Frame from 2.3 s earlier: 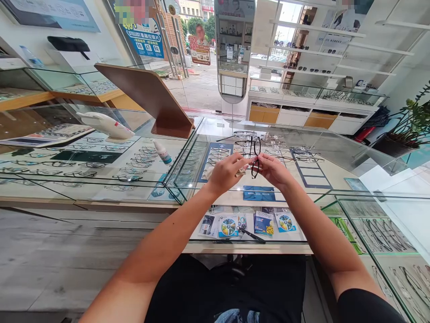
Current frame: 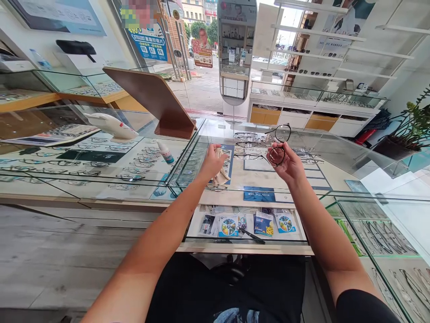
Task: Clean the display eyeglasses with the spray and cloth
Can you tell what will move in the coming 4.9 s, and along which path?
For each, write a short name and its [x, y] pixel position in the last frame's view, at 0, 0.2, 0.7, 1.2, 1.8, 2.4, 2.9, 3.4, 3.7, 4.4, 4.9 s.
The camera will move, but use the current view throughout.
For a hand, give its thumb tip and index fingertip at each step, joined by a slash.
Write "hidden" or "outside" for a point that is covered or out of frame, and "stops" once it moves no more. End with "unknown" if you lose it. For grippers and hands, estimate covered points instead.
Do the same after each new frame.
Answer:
black round-framed eyeglasses: [278, 144] [277, 146] [274, 147] [275, 146] [253, 158] [245, 164] [253, 158] stops
small white spray bottle: [165, 153] [165, 153] [169, 146] [173, 140] [215, 156] [231, 163] [239, 168] [200, 143] [167, 144] [160, 149] [160, 149]
right hand: [283, 142]/[280, 146] [282, 143]/[280, 148] [279, 147]/[278, 149] [278, 147]/[278, 150] [255, 160]/[256, 162] [247, 165]/[247, 169] [256, 157]/[255, 160] stops

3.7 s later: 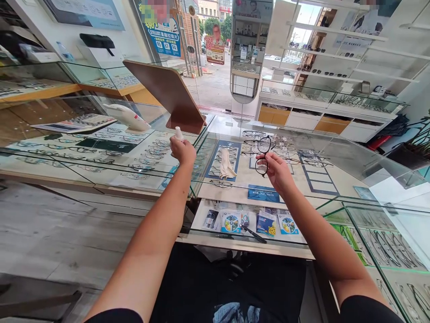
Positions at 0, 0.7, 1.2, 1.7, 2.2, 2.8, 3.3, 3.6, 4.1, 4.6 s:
beige cleaning cloth: [226, 163] [226, 163] [228, 164] [227, 161] [240, 162] [248, 172] [254, 172] stops
left hand: [184, 143]/[181, 136] [177, 138]/[159, 130] [228, 159]/[225, 153] [226, 147]/[226, 145] [244, 146]/[239, 148] [255, 153]/[245, 154] [259, 161]/[249, 160] [261, 161]/[253, 165] [266, 164]/[261, 163] [266, 164]/[265, 164]

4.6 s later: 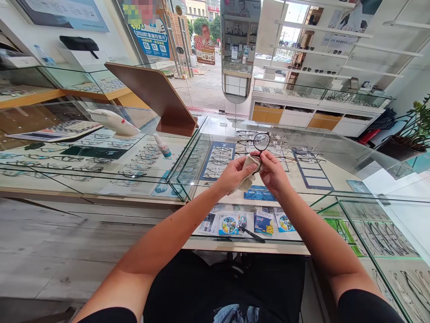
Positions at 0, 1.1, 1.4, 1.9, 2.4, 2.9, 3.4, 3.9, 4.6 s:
black round-framed eyeglasses: [258, 153] [258, 154] [257, 153] [257, 154] [255, 154] [253, 154] [257, 154] [268, 123] [295, 86]
beige cleaning cloth: [247, 174] [247, 175] [246, 175] [245, 176] [246, 174] [244, 177] [248, 180] [264, 148] [288, 118]
left hand: [259, 165]/[259, 164] [260, 171]/[256, 170] [263, 171]/[258, 167] [262, 168]/[257, 166] [262, 166]/[255, 165] [252, 155]/[252, 161] [263, 171]/[258, 166] [275, 133]/[267, 138] [304, 123]/[293, 114]
right hand: [261, 154]/[259, 157] [259, 155]/[259, 158] [259, 155]/[258, 159] [258, 155]/[257, 158] [256, 155]/[254, 158] [254, 157]/[253, 159] [260, 152]/[259, 156] [268, 123]/[266, 135] [305, 81]/[289, 98]

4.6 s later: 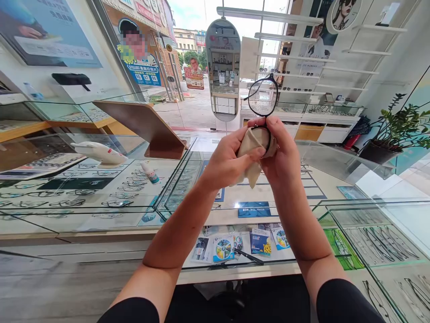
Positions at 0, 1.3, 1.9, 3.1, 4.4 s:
black round-framed eyeglasses: [262, 118] [260, 139] [265, 138] [267, 138] [241, 161]
beige cleaning cloth: [253, 151] [249, 162] [249, 182] [236, 169] [227, 161]
left hand: [273, 149]/[267, 139] [272, 153]/[263, 152] [270, 166]/[264, 163] [236, 138]/[240, 151] [242, 160]/[241, 149]
right hand: [269, 115]/[260, 127] [264, 136]/[257, 145] [270, 133]/[263, 143] [273, 132]/[270, 142] [242, 159]/[244, 163]

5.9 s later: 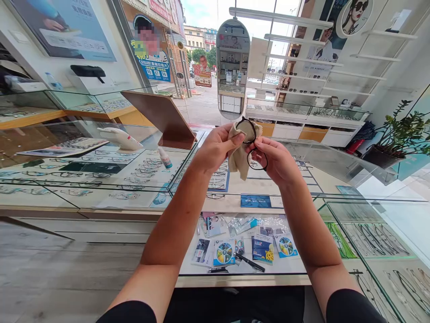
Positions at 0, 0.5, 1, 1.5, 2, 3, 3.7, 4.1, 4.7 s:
black round-framed eyeglasses: [252, 144] [246, 149] [252, 145] [250, 145] [258, 144] [267, 134] [259, 123] stops
beige cleaning cloth: [241, 148] [239, 147] [241, 146] [240, 148] [218, 131] [222, 135] [215, 130] stops
left hand: [252, 135]/[249, 135] [248, 120]/[245, 135] [257, 139]/[252, 133] [238, 115]/[244, 132] [237, 129]/[236, 123] [254, 148]/[245, 119] [245, 135]/[233, 111] [244, 135]/[233, 109] [248, 133]/[226, 114]
right hand: [253, 142]/[254, 148] [244, 146]/[242, 152] [252, 143]/[251, 150] [250, 144]/[250, 151] [263, 140]/[263, 148] [282, 141]/[285, 125] [276, 138]/[285, 116] [274, 138]/[280, 119] [276, 138]/[282, 116]

